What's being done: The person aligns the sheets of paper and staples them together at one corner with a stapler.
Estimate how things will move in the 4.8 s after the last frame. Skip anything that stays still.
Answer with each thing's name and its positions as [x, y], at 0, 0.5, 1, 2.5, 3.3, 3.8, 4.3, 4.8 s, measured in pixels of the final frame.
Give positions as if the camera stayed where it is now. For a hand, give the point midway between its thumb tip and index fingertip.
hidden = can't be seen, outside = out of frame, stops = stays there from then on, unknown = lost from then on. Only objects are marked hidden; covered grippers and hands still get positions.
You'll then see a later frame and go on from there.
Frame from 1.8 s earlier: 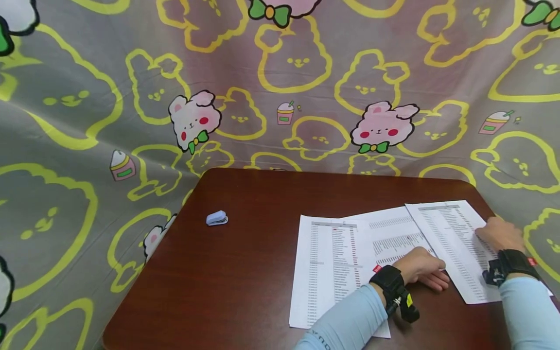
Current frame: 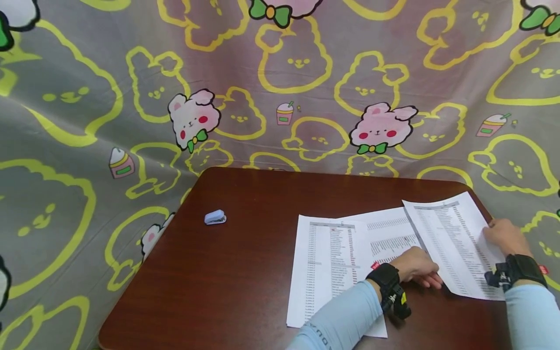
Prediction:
printed paper sheet: [455, 245] [455, 236] [435, 219] [369, 227] [342, 253] [335, 271] stops
left hand: [419, 270] [400, 253] [379, 238] [309, 244] [286, 275] [281, 287] [279, 293] [282, 274]
right hand: [472, 231] [469, 223] [448, 205] [385, 214] [358, 236] [355, 250] [354, 253] [359, 246]

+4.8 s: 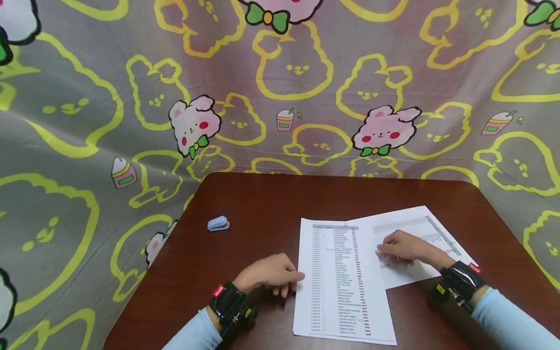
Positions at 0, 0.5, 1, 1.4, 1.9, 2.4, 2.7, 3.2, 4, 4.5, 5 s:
left hand: [286, 280] [300, 252] [318, 247] [328, 241] [332, 231] [335, 222] [338, 218] [337, 215] [340, 215] [342, 219] [343, 219]
right hand: [364, 250] [383, 233] [400, 231] [408, 232] [413, 224] [418, 226] [428, 228] [440, 240] [434, 244] stops

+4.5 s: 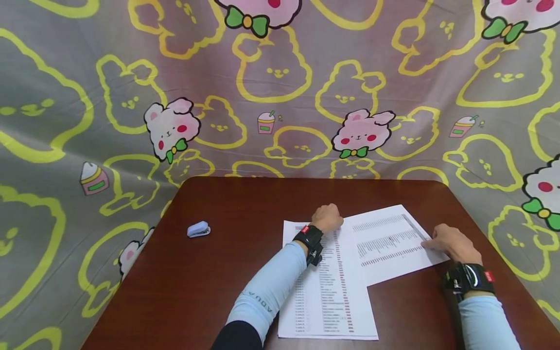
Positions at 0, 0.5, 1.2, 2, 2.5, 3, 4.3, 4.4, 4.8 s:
printed paper sheet: [386, 245] [385, 245] [389, 236] [386, 214] [385, 173] [370, 163] [331, 227] [331, 235] [329, 252]
left hand: [324, 220] [325, 220] [324, 221] [326, 202] [324, 173] [304, 174] [283, 211] [280, 218] [277, 237]
right hand: [411, 242] [411, 241] [412, 232] [416, 203] [422, 167] [401, 138] [337, 174] [333, 179] [325, 195]

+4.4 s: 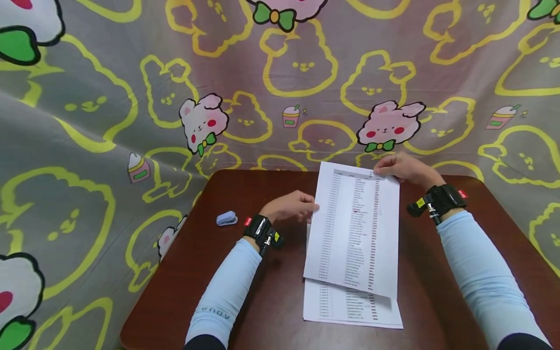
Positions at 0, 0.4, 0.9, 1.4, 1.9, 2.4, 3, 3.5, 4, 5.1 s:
printed paper sheet: [354, 228] [352, 246] [348, 257] [348, 265] [348, 265] [348, 265] [350, 266] [347, 252] [349, 209] [353, 193]
left hand: [303, 210] [299, 228] [297, 239] [297, 248] [292, 240] [289, 217] [299, 220] [297, 204] [297, 168] [297, 170]
right hand: [357, 173] [348, 189] [342, 202] [340, 208] [353, 206] [365, 215] [361, 219] [359, 212] [375, 173] [382, 173]

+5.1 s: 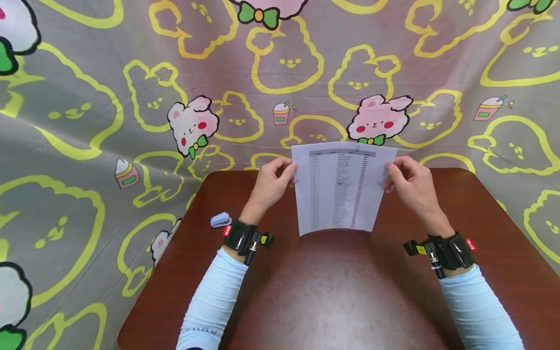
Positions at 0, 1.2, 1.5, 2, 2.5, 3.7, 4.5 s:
printed paper sheet: [340, 189] [334, 233] [333, 253] [332, 260] stops
small light blue stapler: [220, 220] [220, 220] [220, 220] [220, 220] hidden [243, 217] [279, 215]
left hand: [286, 168] [281, 201] [282, 221] [267, 220] [222, 209] [232, 213] [268, 211]
right hand: [369, 168] [349, 197] [344, 215] stops

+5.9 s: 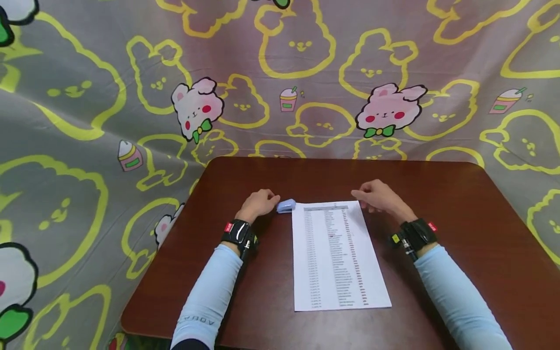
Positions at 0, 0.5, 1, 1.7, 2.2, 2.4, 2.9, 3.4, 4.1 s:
left hand: [265, 196] [269, 203] [270, 203] [272, 203] [274, 203] [274, 202] [272, 200] [274, 189] [274, 197]
right hand: [337, 199] [284, 200] [284, 204] [285, 206] [285, 206] [286, 206] [287, 196] [286, 197] [299, 200]

